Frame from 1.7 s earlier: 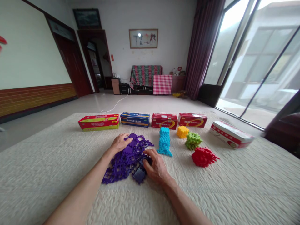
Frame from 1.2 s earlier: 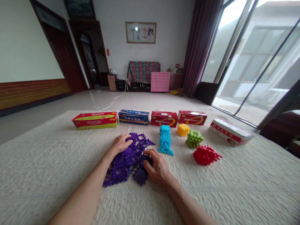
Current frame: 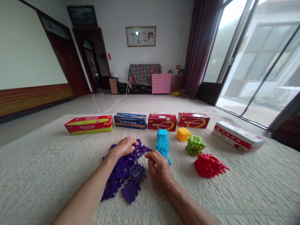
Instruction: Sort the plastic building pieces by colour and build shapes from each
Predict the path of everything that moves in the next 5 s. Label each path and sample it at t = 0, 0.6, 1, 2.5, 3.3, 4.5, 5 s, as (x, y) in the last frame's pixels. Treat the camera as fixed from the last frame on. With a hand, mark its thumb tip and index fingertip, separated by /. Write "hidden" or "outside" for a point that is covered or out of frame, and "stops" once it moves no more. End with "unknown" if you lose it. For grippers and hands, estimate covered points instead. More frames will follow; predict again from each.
purple open square frame piece: (137, 143) (142, 139) stops
left hand: (133, 146)/(137, 148) (137, 136)/(140, 135) (141, 142)/(140, 141) (140, 148)/(143, 136) (144, 142)/(146, 132) (132, 141)/(130, 137) (134, 140)/(132, 137)

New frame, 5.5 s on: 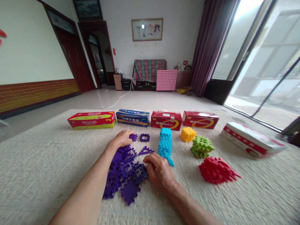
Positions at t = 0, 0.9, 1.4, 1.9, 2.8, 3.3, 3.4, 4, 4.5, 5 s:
purple solid square piece: (133, 137) (144, 136) (145, 136) (145, 136) (145, 136) (145, 136) (145, 136) hidden hidden hidden
purple solid square piece: hidden hidden hidden hidden (129, 141) (129, 138) (132, 130) (145, 134) stops
purple triangular piece: (145, 151) (145, 151) (145, 151) (145, 151) (145, 151) (145, 151) (145, 151) (145, 151) (145, 151) (142, 145)
left hand: (130, 140)/(135, 134) (144, 139)/(147, 135) (126, 142)/(130, 139) (123, 144)/(127, 145) (125, 144)/(128, 140) (126, 142)/(129, 137) (130, 136)/(132, 130) (140, 138)/(145, 134) (143, 144)/(146, 140) (139, 148)/(143, 143)
right hand: (150, 164)/(144, 165) (150, 164)/(144, 165) (150, 164)/(144, 165) (150, 164)/(144, 165) (150, 164)/(144, 165) (150, 163)/(144, 166) (150, 164)/(144, 165) (150, 164)/(143, 166) (152, 163)/(144, 163) (155, 161)/(148, 159)

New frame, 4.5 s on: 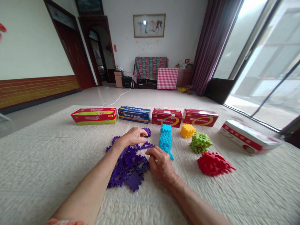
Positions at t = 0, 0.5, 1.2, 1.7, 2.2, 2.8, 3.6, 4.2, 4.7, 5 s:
purple triangular piece: (147, 146) (144, 140) (125, 141) hidden hidden hidden hidden hidden hidden hidden
purple square piece with large opening: hidden hidden hidden hidden hidden (131, 145) (138, 140) (137, 143) stops
left hand: (144, 139)/(147, 136) (141, 143)/(145, 139) (120, 140)/(124, 137) (126, 151)/(135, 149) unknown

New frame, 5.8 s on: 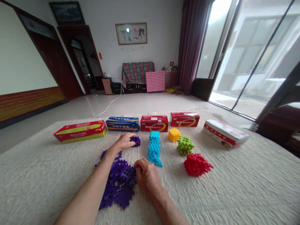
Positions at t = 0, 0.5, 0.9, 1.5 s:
left hand: (134, 143)/(137, 135) (123, 163)/(129, 157) unknown

